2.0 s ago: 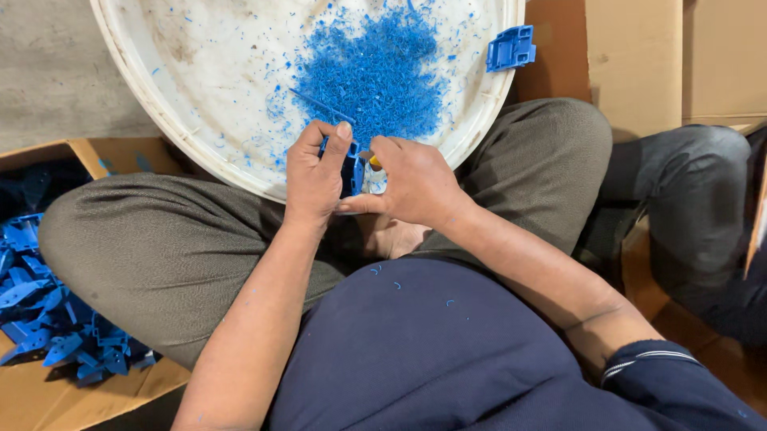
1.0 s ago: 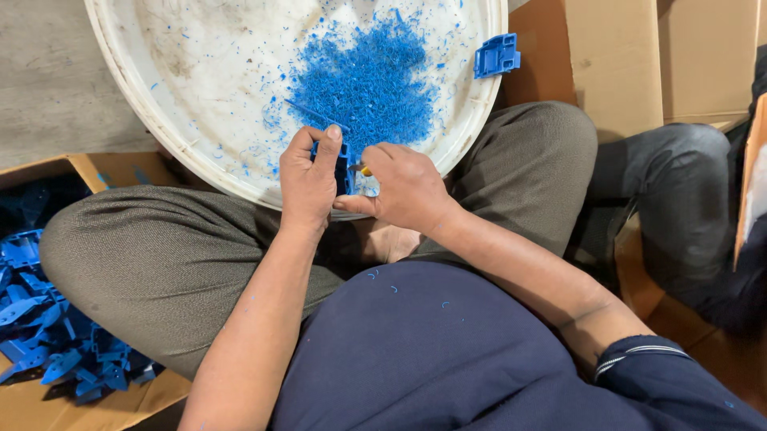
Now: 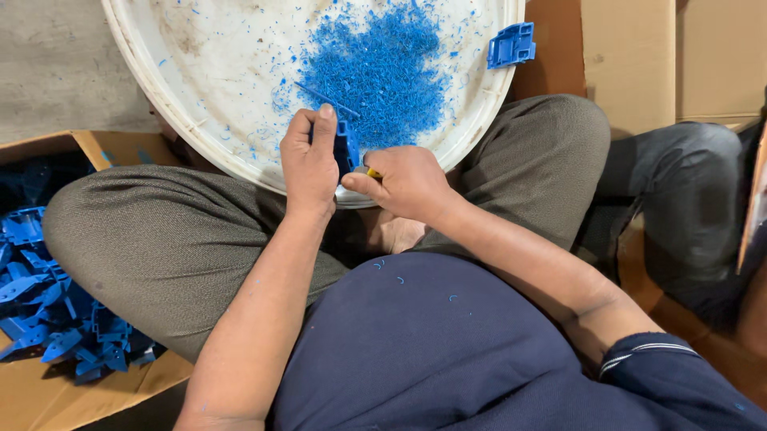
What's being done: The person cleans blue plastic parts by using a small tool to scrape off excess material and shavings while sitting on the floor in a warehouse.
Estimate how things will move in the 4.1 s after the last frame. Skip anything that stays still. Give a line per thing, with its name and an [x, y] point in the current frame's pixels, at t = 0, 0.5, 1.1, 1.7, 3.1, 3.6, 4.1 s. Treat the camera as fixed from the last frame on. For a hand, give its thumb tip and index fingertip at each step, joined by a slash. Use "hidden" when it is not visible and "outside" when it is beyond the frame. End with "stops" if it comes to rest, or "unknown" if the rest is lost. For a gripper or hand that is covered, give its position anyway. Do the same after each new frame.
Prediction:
yellow-handled scraping knife: [373, 174] [379, 151] [379, 162] [374, 148] [379, 143] [372, 158] [375, 167]
left hand: [326, 110]/[330, 136] [307, 114]/[318, 125] [313, 112]/[317, 119] [328, 112]/[327, 130] [336, 112]/[326, 132] [357, 122]/[340, 137] [351, 120]/[338, 130]
right hand: [345, 184]/[381, 180] [350, 170]/[386, 163] [352, 169]/[382, 169] [345, 181]/[380, 153] [350, 177]/[380, 147] [347, 189]/[379, 159] [347, 193]/[381, 166]

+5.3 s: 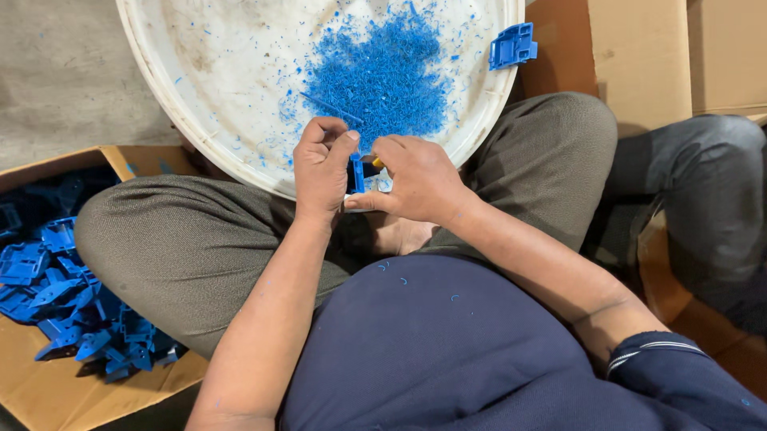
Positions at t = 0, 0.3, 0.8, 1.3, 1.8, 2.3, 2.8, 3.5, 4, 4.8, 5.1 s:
blue plastic part: [356, 168] [357, 168] [357, 165] [356, 163] [356, 164] [355, 163] [355, 161] [358, 152] [358, 157] [356, 137] [360, 136]
yellow-handled scraping knife: [376, 162] [377, 165] [377, 170] [376, 180] [376, 166] [378, 180] [375, 177] [392, 136] [383, 148] stops
left hand: [355, 136]/[347, 130] [357, 135]/[348, 132] [352, 133]/[344, 132] [348, 128]/[338, 130] [354, 130]/[346, 128] [350, 129]/[343, 129] [348, 126]/[338, 127] [340, 119]/[345, 146] [342, 123]/[348, 144] [341, 129]/[343, 136] [350, 141]/[346, 142]
right hand: [350, 210]/[379, 164] [348, 204]/[380, 170] [350, 204]/[385, 178] [350, 199]/[385, 187] [347, 202]/[377, 169] [345, 198]/[385, 185] [346, 195]/[385, 182] [367, 163]/[387, 142] [353, 194]/[389, 152] [362, 172]/[389, 161] [359, 168]/[393, 160]

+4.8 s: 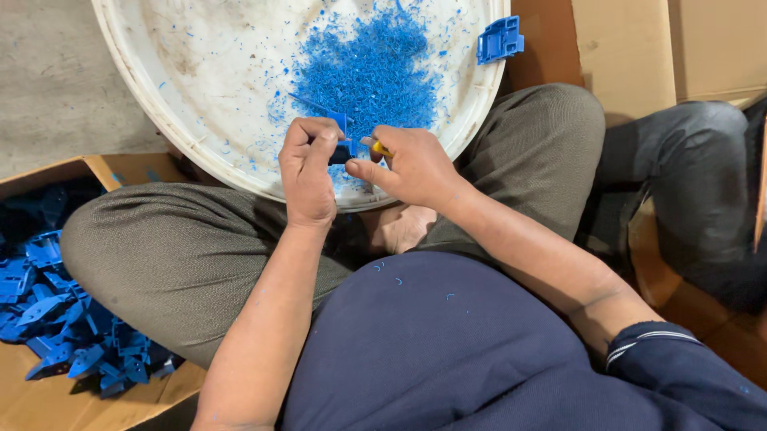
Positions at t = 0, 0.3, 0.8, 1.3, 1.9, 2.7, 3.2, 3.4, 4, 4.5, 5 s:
blue plastic part: [342, 140] [346, 138] [346, 137] [334, 163] [338, 163] [339, 155] [344, 162] [344, 165] [343, 156] stops
yellow-handled scraping knife: [376, 147] [374, 150] [375, 159] hidden hidden [376, 146] [365, 156] [367, 159] [362, 178] [365, 169] [366, 176]
left hand: [326, 133]/[329, 140] [337, 145]/[332, 146] [338, 135]/[332, 138] [313, 115]/[319, 142] [323, 115]/[322, 146] [326, 117]/[327, 135] [337, 123]/[333, 146] [339, 122]/[335, 146] [330, 118]/[328, 143] [329, 115]/[330, 141] [318, 115]/[321, 142]
right hand: [350, 175]/[377, 163] [347, 171]/[381, 161] [348, 169]/[385, 171] [353, 166]/[349, 161] [349, 171]/[351, 164] [356, 164]/[361, 142] [342, 205]/[370, 159] [341, 208]/[366, 157] [339, 196]/[373, 176] stops

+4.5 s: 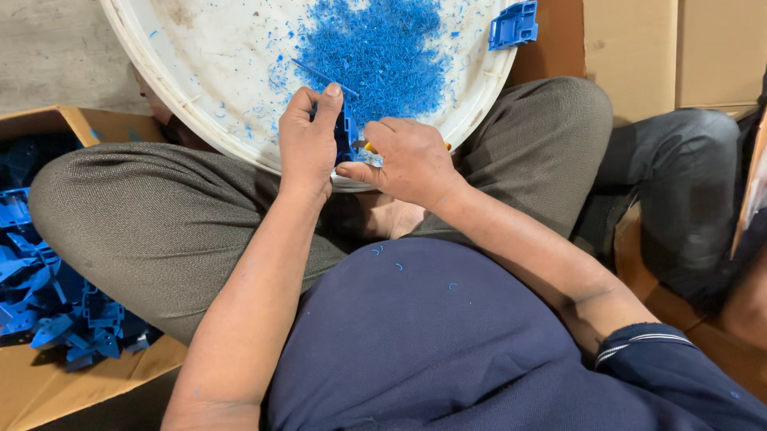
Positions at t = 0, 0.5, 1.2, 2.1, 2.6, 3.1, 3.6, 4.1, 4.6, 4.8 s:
yellow-handled scraping knife: [369, 147] [369, 155] [374, 138] [367, 116] [363, 138] [376, 137] [372, 139] [370, 143] [377, 160] [384, 140]
left hand: [335, 87]/[333, 115] [323, 86]/[324, 115] [303, 81]/[319, 99] [338, 90]/[337, 112] [338, 90]/[335, 111] [323, 84]/[323, 111] [327, 86]/[326, 113] [334, 86]/[329, 112] [346, 89]/[338, 111] [325, 91]/[330, 106]
right hand: [340, 174]/[379, 149] [342, 168]/[380, 155] [347, 150]/[377, 151] [376, 110]/[387, 115] [371, 135]/[381, 137] [348, 166]/[371, 135] [347, 164]/[373, 139] [344, 171]/[375, 143] [348, 173]/[389, 167] [354, 161]/[384, 147]

